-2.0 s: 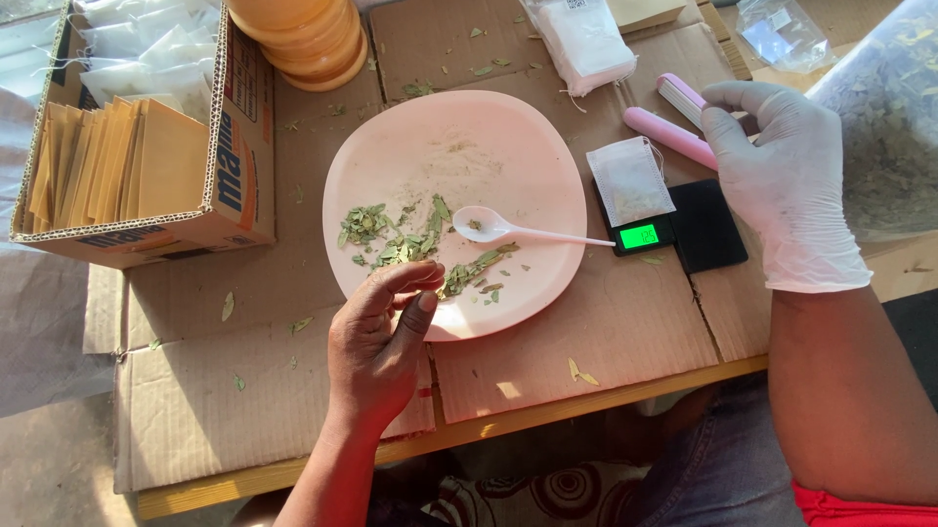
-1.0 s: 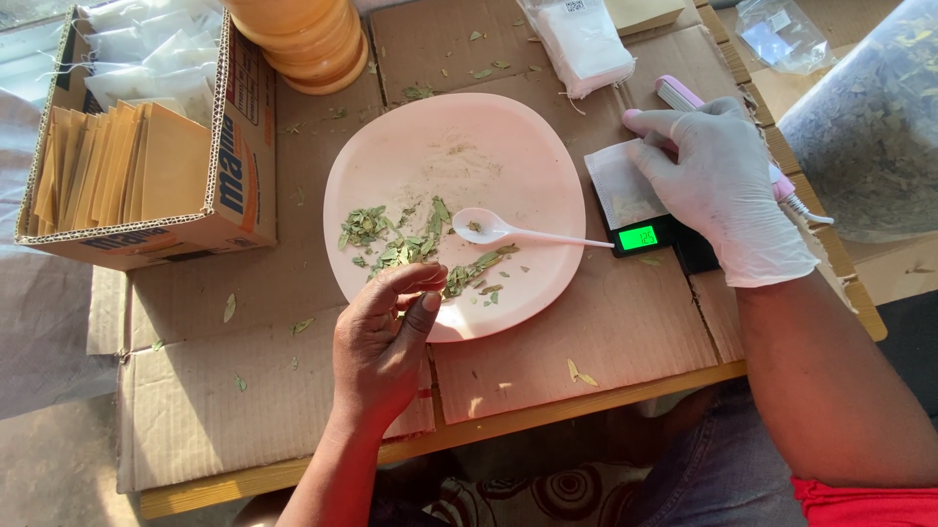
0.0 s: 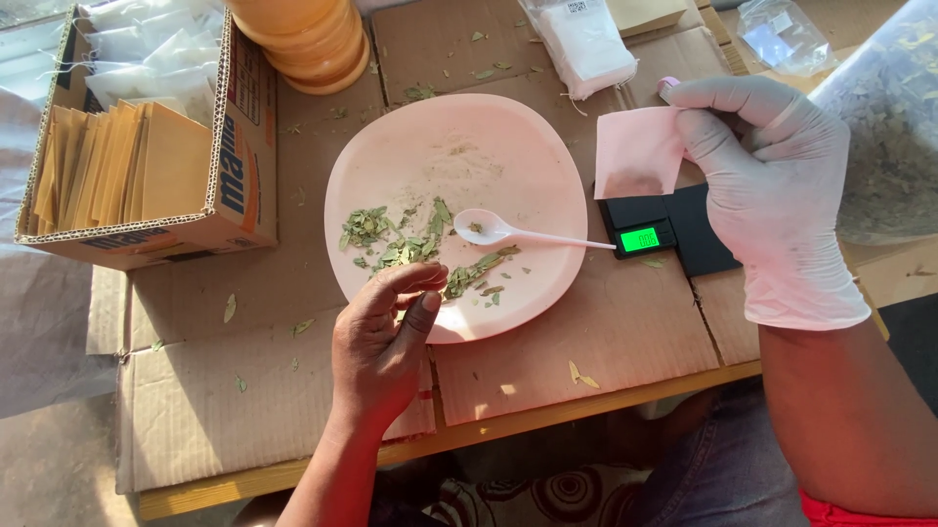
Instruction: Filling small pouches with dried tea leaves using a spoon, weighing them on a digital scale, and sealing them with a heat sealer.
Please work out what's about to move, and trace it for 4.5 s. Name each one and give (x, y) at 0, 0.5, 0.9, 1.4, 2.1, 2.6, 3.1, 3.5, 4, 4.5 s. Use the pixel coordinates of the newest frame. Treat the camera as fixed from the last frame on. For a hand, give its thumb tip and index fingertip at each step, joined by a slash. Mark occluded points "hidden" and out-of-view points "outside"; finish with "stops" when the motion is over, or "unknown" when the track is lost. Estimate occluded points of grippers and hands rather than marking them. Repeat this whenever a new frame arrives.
small white filled tea pouch: (638, 152) (663, 151) (575, 239) (482, 308) (464, 303) (465, 304) (467, 306) (504, 322) (665, 158) (637, 180)
left hand: (433, 295)/(441, 274) (437, 297)/(443, 275) (473, 315)/(472, 276) (468, 315)/(471, 315) (449, 311)/(451, 304) (450, 314)/(452, 304) (457, 313)/(464, 309) (492, 326)/(494, 322) (472, 323)/(479, 311) (473, 323)/(480, 312)
right hand: (686, 109)/(674, 97) (695, 105)/(687, 98) (608, 202)/(597, 184) (519, 311)/(502, 281) (704, 214)/(660, 198) (683, 222)/(650, 210) (673, 215)/(646, 209) (523, 337)/(505, 308) (690, 129)/(676, 124) (653, 147)/(629, 123)

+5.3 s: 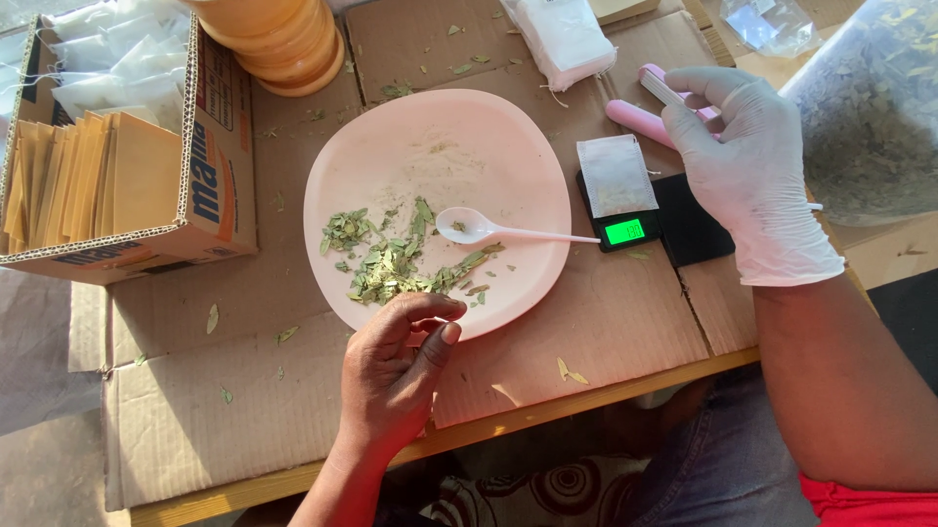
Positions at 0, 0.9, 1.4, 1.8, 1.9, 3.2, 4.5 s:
small white filled tea pouch: (617, 176) (617, 176) (617, 176) (617, 176) (617, 176) (615, 178) (422, 295)
left hand: (452, 325)/(460, 315) (455, 327)/(460, 317) (457, 327)/(462, 317) (457, 328)/(463, 316) (455, 329)/(462, 317) (436, 320)/(445, 313) (409, 314)/(418, 306)
right hand: (653, 88)/(642, 88) (663, 99)/(643, 79) (660, 94)/(640, 86) (668, 104)/(649, 105) (667, 106)/(646, 102) (616, 136)/(604, 133) (451, 260)/(437, 220)

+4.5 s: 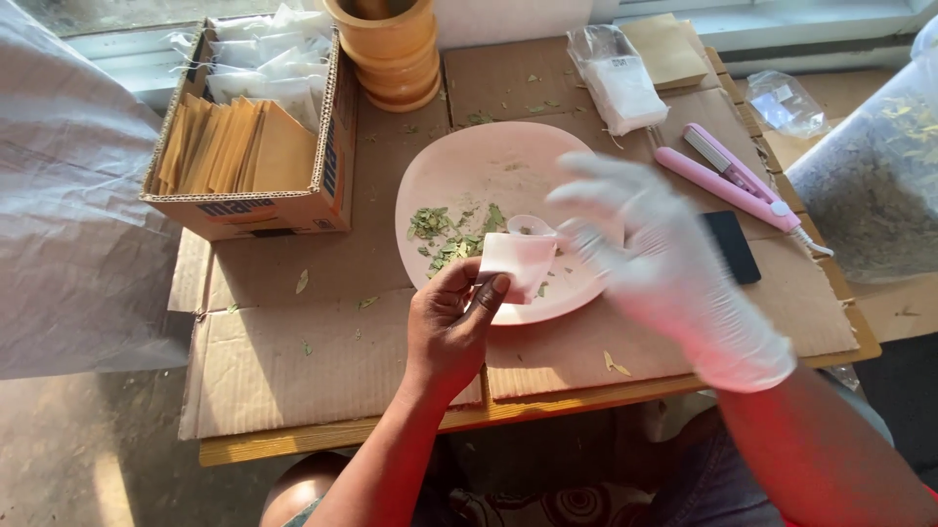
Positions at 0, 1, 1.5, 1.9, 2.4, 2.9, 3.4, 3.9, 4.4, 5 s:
small white filled tea pouch: (517, 265) (490, 261) (510, 274) (521, 301) (517, 304) (520, 304) (520, 303) (523, 302) stops
pink heat sealer: (731, 181) (726, 156) (591, 235) (561, 261) (555, 262) (556, 262) (556, 262) (556, 260) (559, 261) (554, 272)
left hand: (504, 279)/(510, 276) (478, 270)/(484, 248) (497, 282)/(503, 257) (508, 280)/(517, 275) (499, 281)/(506, 274) (502, 281)/(509, 274) (502, 282)/(509, 276) (506, 281)/(511, 281) (515, 289)/(502, 251) (516, 291)/(507, 262)
right hand: (557, 232)/(549, 201) (735, 184)/(735, 166) (616, 265)/(589, 203) (574, 295)/(553, 230) (567, 295)/(558, 241) (567, 291)/(556, 244) (567, 290)/(553, 247) (567, 283)/(557, 246) (567, 282)/(557, 248) (562, 299)/(556, 245)

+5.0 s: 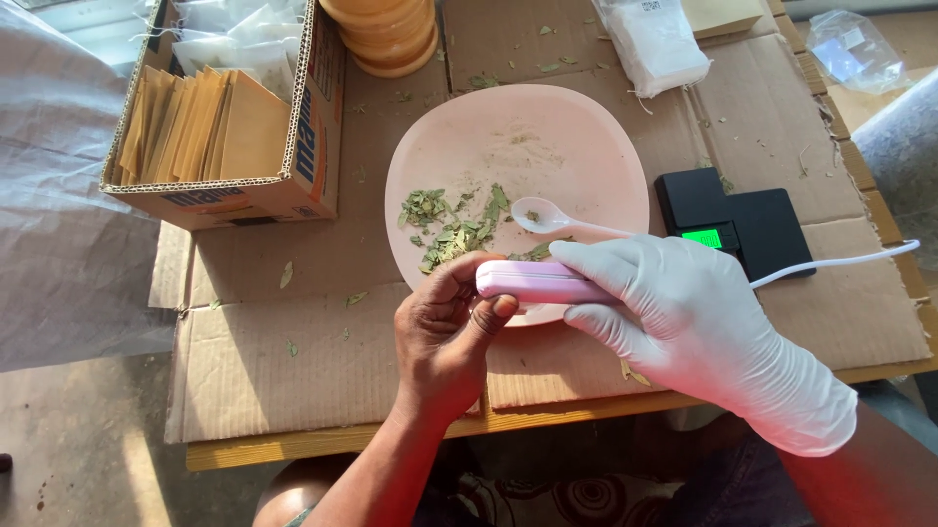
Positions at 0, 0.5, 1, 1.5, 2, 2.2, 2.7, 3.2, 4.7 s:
pink heat sealer: (554, 283) (560, 283) (559, 287) (565, 285) (578, 279) (576, 278) (575, 279) (574, 278) (566, 286)
left hand: (511, 301)/(503, 262) (515, 308)/(503, 266) (516, 308)/(506, 269) (527, 314)/(514, 263) (533, 309)/(529, 281) (533, 308)/(531, 281) (529, 304)/(531, 297) (524, 305)/(528, 294) (518, 301)/(529, 295)
right hand: (567, 309)/(560, 244) (555, 310)/(551, 247) (549, 313)/(548, 263) (553, 308)/(557, 273) (566, 297)/(556, 267) (564, 299)/(544, 265) (563, 296)/(537, 262) (563, 300)/(548, 263) (555, 313)/(558, 274)

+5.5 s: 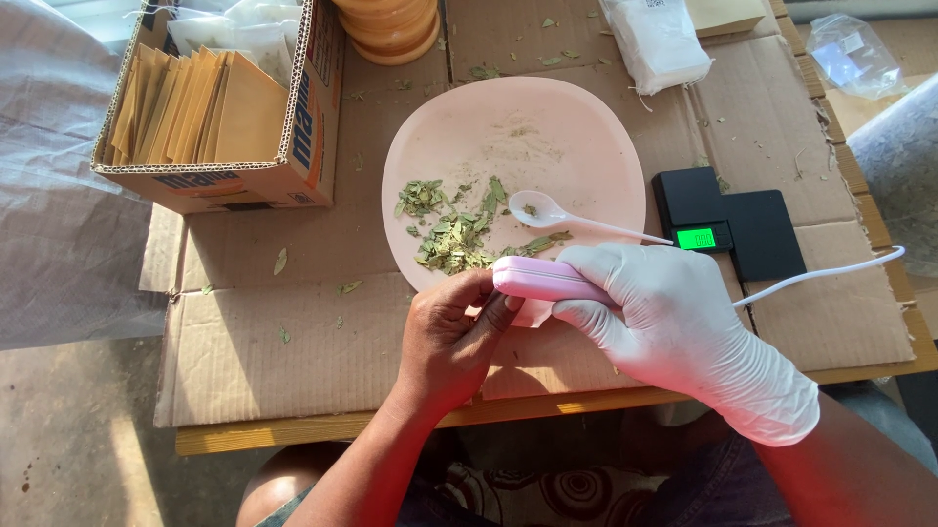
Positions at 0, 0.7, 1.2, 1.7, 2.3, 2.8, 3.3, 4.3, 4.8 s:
small white filled tea pouch: (532, 309) (533, 303) (490, 292) (457, 305) (458, 305) (458, 306) (473, 322) stops
pink heat sealer: (561, 281) (590, 266) (784, 118) (749, 135) (744, 139) (744, 138) (773, 162) stops
small brown paper envelope: (725, 12) (725, 12) (725, 12) (725, 12) (725, 12) (725, 12) (725, 12) outside outside
left hand: (515, 294)/(524, 293) (514, 296)/(517, 306) (473, 297)/(482, 301) (445, 311)/(431, 334) (441, 310)/(423, 280) (434, 303)/(417, 265) (398, 270)/(378, 236) (399, 251)/(385, 218) (405, 252)/(393, 223)
right hand: (551, 305)/(549, 267) (565, 291)/(538, 224) (768, 136)/(787, 124) (731, 149)/(770, 161) (742, 146)/(787, 169) (708, 143)/(782, 173) (794, 81)/(805, 43) (727, 23)/(723, 31) outside

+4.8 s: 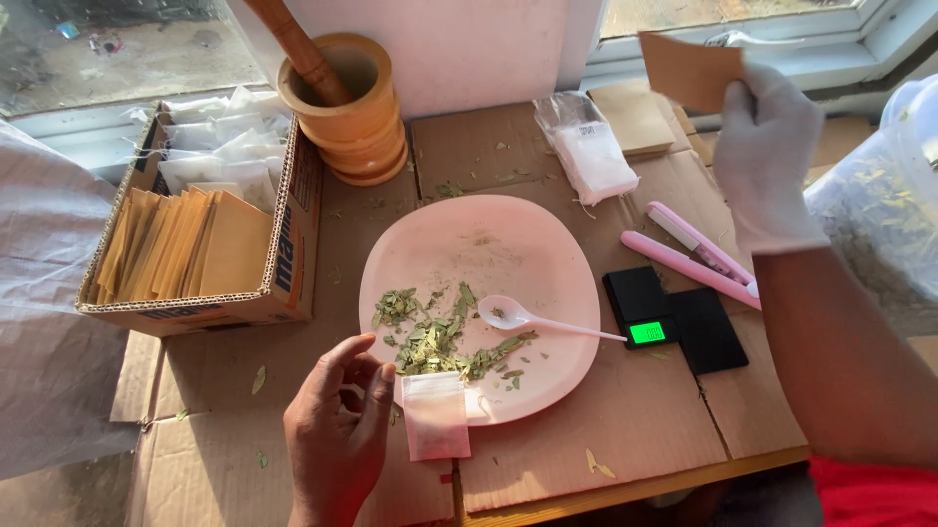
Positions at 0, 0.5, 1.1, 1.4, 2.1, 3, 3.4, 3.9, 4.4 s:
small brown paper envelope: (692, 73) (503, 361) (514, 385) (517, 391) (496, 390) (494, 404) (500, 395) (497, 415) (495, 416)
left hand: (384, 372)/(373, 344) (481, 354)/(441, 298) (486, 361)/(472, 342) (494, 365)/(480, 336) (476, 365)/(459, 356) (474, 366)/(461, 353) (480, 364)/(464, 340) (480, 372)/(473, 347) (482, 374)/(477, 352)
right hand: (741, 86)/(717, 88) (571, 328)/(555, 294) (538, 355)/(542, 318) (527, 360)/(535, 338) (524, 369)/(520, 335) (529, 368)/(519, 346) (528, 372)/(523, 354) (527, 403)/(510, 376) (513, 403)/(500, 380)

